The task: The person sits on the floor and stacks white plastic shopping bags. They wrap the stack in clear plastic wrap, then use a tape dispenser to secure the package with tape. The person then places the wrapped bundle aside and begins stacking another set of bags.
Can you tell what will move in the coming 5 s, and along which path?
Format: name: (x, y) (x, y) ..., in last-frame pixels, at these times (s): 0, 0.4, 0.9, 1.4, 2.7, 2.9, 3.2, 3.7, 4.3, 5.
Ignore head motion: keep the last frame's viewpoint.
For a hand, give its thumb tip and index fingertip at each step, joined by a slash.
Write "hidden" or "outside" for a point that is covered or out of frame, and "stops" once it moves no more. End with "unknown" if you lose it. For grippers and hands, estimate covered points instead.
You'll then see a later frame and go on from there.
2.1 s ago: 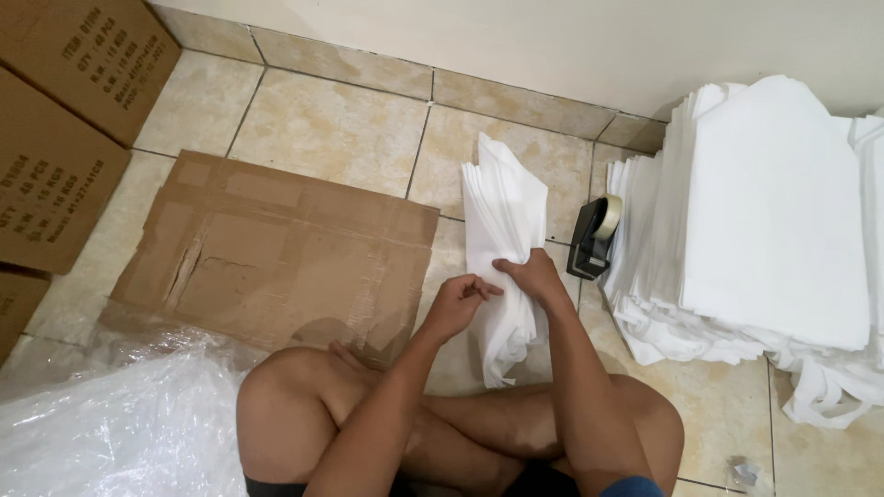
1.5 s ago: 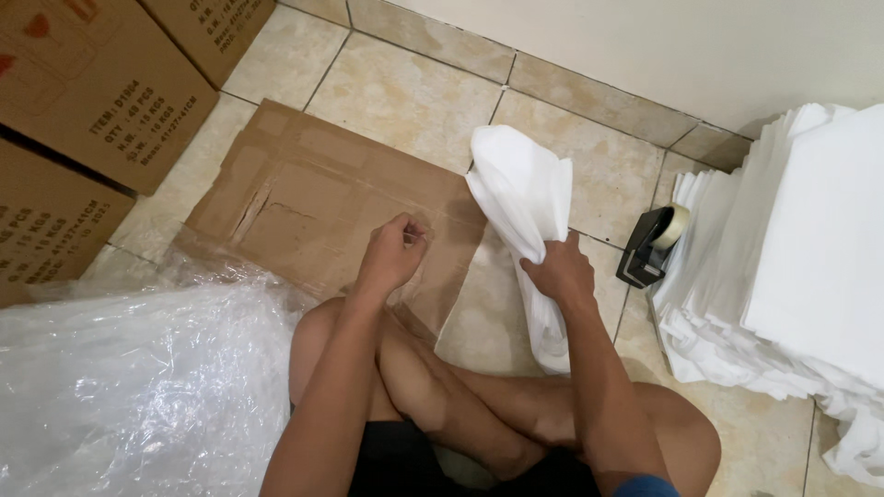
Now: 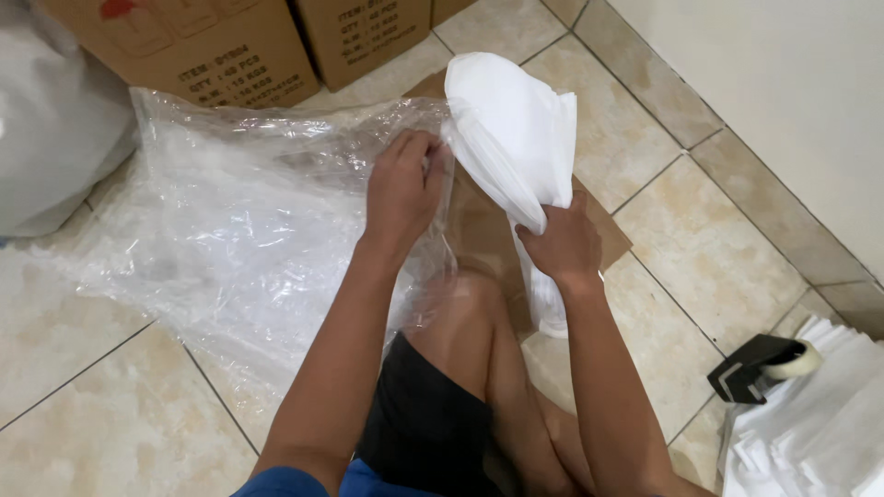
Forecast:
bundle of white shopping bags: (529, 186) (716, 239) (780, 325) (732, 304) (688, 310) (683, 308) (668, 304) (671, 308) (681, 308) (665, 297)
clear plastic wrapping bag: (297, 200) (485, 155) (568, 244) (559, 259) (543, 238) (534, 231) (507, 208) (495, 185) (520, 209) (504, 202)
left hand: (444, 148)/(437, 148) (664, 179)/(658, 174) (684, 286)/(681, 277) (674, 307)/(673, 303) (593, 221)/(610, 235) (580, 211)/(592, 233) (560, 188)/(568, 197) (589, 272)/(589, 270) (605, 301)/(636, 314) (605, 281)/(620, 272)
right hand: (522, 229)/(535, 223) (687, 275)/(726, 266) (744, 334)/(780, 333) (696, 310)/(731, 310) (664, 319)/(685, 332) (661, 317)/(680, 327) (666, 324)/(683, 333) (666, 327)/(684, 336) (661, 321)/(673, 334) (638, 321)/(657, 322)

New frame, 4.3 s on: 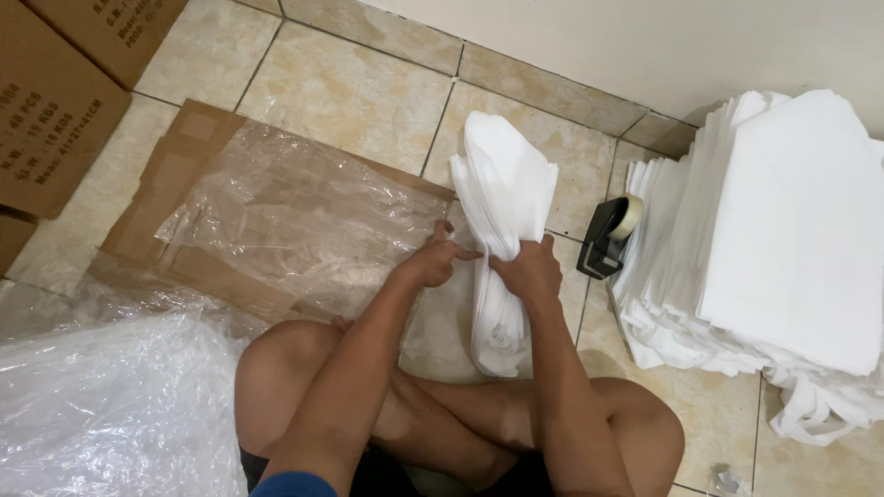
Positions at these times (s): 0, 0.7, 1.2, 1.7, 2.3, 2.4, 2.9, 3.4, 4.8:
bundle of white shopping bags: (503, 235) (488, 232) (537, 231) (515, 269) (477, 219) (484, 214) (481, 207) (496, 211) (468, 224)
clear plastic wrapping bag: (315, 228) (297, 228) (301, 215) (312, 222) (430, 149) (440, 156) (453, 160) (504, 195) (476, 220)
left hand: (446, 264)/(479, 259) (437, 245)/(449, 227) (410, 206)/(427, 172) (422, 212)/(452, 179) (545, 263)/(575, 249) (557, 278)/(569, 271) (550, 267)/(539, 232) (463, 215)/(429, 201) (500, 322)/(437, 280)
right hand: (491, 258)/(512, 260) (477, 268)/(497, 256) (580, 298)/(572, 268) (552, 322)/(541, 292) (500, 276)/(512, 252) (504, 267)/(516, 234) (492, 273)/(512, 227) (481, 222)/(508, 208) (467, 189)/(491, 223)

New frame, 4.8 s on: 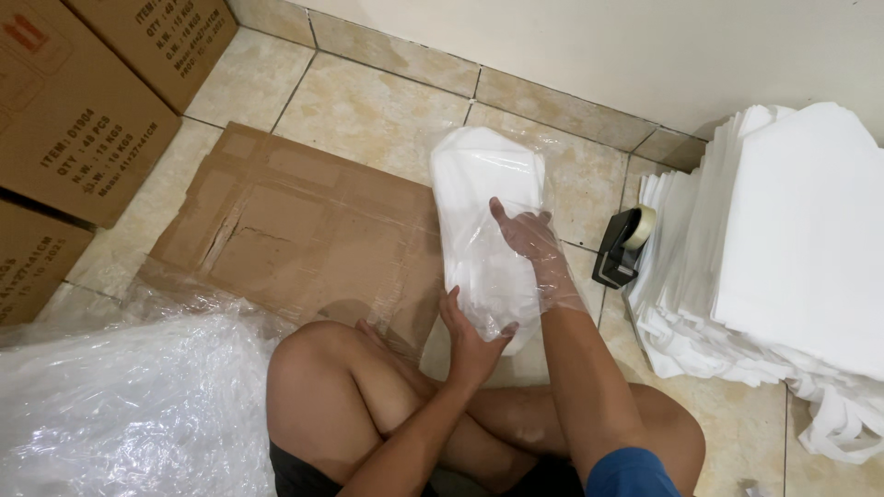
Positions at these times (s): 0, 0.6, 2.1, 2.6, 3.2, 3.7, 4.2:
bundle of white shopping bags: (488, 232) (490, 238) (491, 224) (487, 223) (489, 223) (486, 223) (502, 216)
left hand: (518, 323)/(458, 285) (458, 306)/(436, 295) (463, 333)/(437, 310) (452, 331)/(435, 305) (443, 304)/(429, 284) (442, 299)/(431, 282) (440, 286)/(424, 266)
right hand: (486, 198)/(509, 232) (520, 254)/(522, 236) (499, 319)/(500, 322) (502, 310)/(502, 315) (527, 317)/(546, 304) (538, 286)/(561, 288) (532, 330)/(560, 289)

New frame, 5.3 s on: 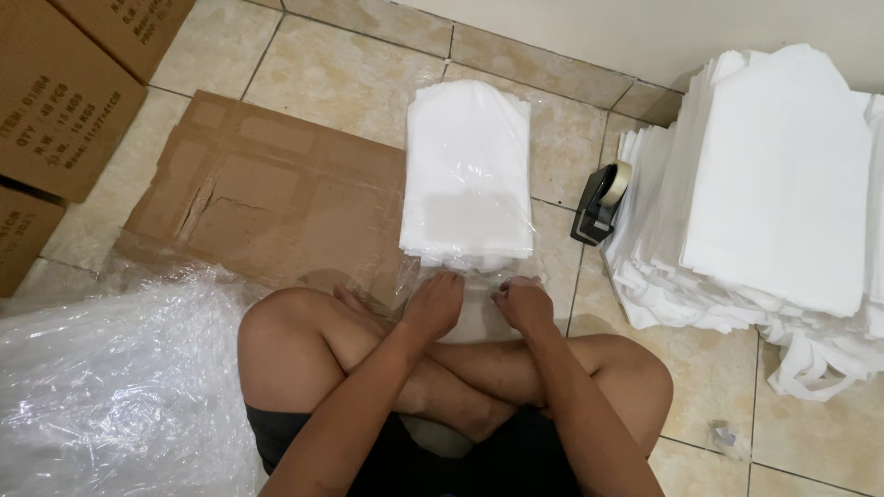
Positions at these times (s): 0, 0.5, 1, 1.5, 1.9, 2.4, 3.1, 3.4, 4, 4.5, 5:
left hand: (457, 296)/(456, 289) (454, 312)/(457, 303) (427, 299)/(428, 302) (430, 302)/(435, 301) (411, 287)/(410, 291) (406, 276)/(409, 280) (410, 292)/(407, 293) (417, 292)/(414, 291) (412, 297)/(411, 300) (412, 310)/(414, 314) (418, 319)/(419, 316)
right hand: (498, 296)/(503, 293) (509, 312)/(506, 309) (509, 316)/(508, 291) (444, 298)/(443, 295) (416, 293)/(425, 295) (421, 299)/(421, 298) (426, 294)/(424, 293) (424, 294)/(427, 295) (417, 298)/(431, 297) (443, 324)/(444, 308) (512, 339)/(498, 309)

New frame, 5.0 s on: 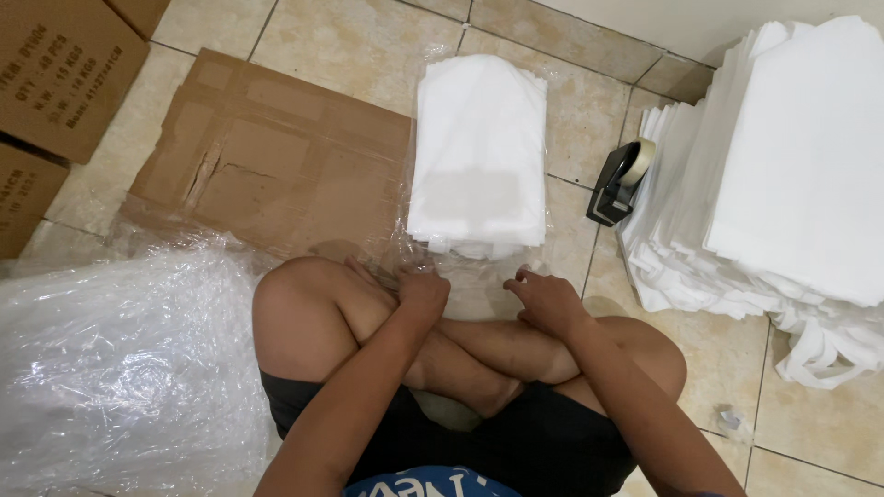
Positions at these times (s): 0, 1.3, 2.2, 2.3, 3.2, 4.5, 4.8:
left hand: (427, 294)/(429, 291) (417, 264)/(416, 264) (412, 220)/(413, 221) (413, 218)/(415, 216) (436, 235)/(438, 239) (430, 213)/(423, 223) (428, 213)/(422, 221)
right hand: (523, 316)/(510, 286) (534, 276)/(533, 274) (541, 227)/(538, 230) (541, 223)/(539, 224) (540, 219)/(540, 219) (533, 221)/(535, 225) (524, 226)/(529, 229)

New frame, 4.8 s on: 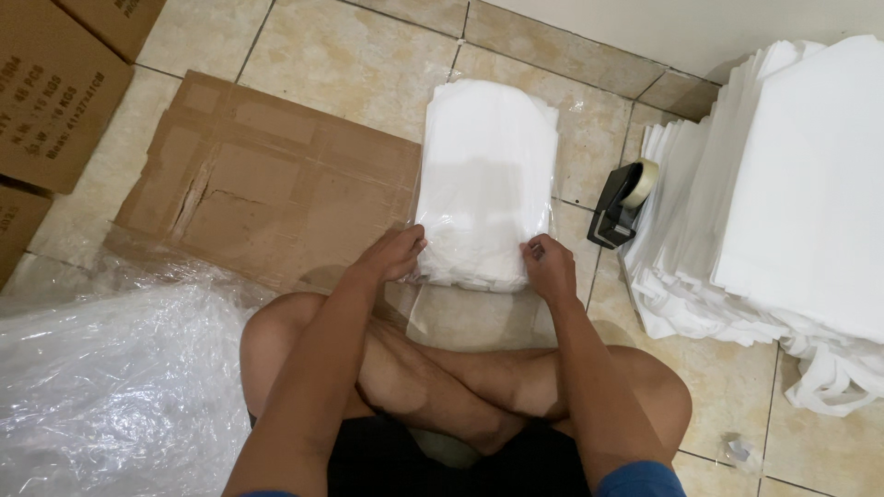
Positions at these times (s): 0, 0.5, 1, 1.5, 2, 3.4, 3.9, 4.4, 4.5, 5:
left hand: (422, 239)/(416, 247) (424, 237)/(418, 246) (422, 236)/(417, 247) (423, 236)/(417, 245) (419, 233)/(417, 240) (407, 243)/(399, 247) (408, 238)/(398, 234) (478, 273)/(479, 234) (475, 269)/(475, 232) (475, 261)/(473, 225)
right hand: (522, 248)/(528, 250) (528, 241)/(529, 249) (519, 245)/(531, 257) (520, 238)/(531, 254) (503, 211)/(510, 207) (426, 233)/(434, 226) (448, 207)/(454, 208) (516, 261)/(553, 228) (520, 255)/(548, 232) (625, 226)/(643, 231)

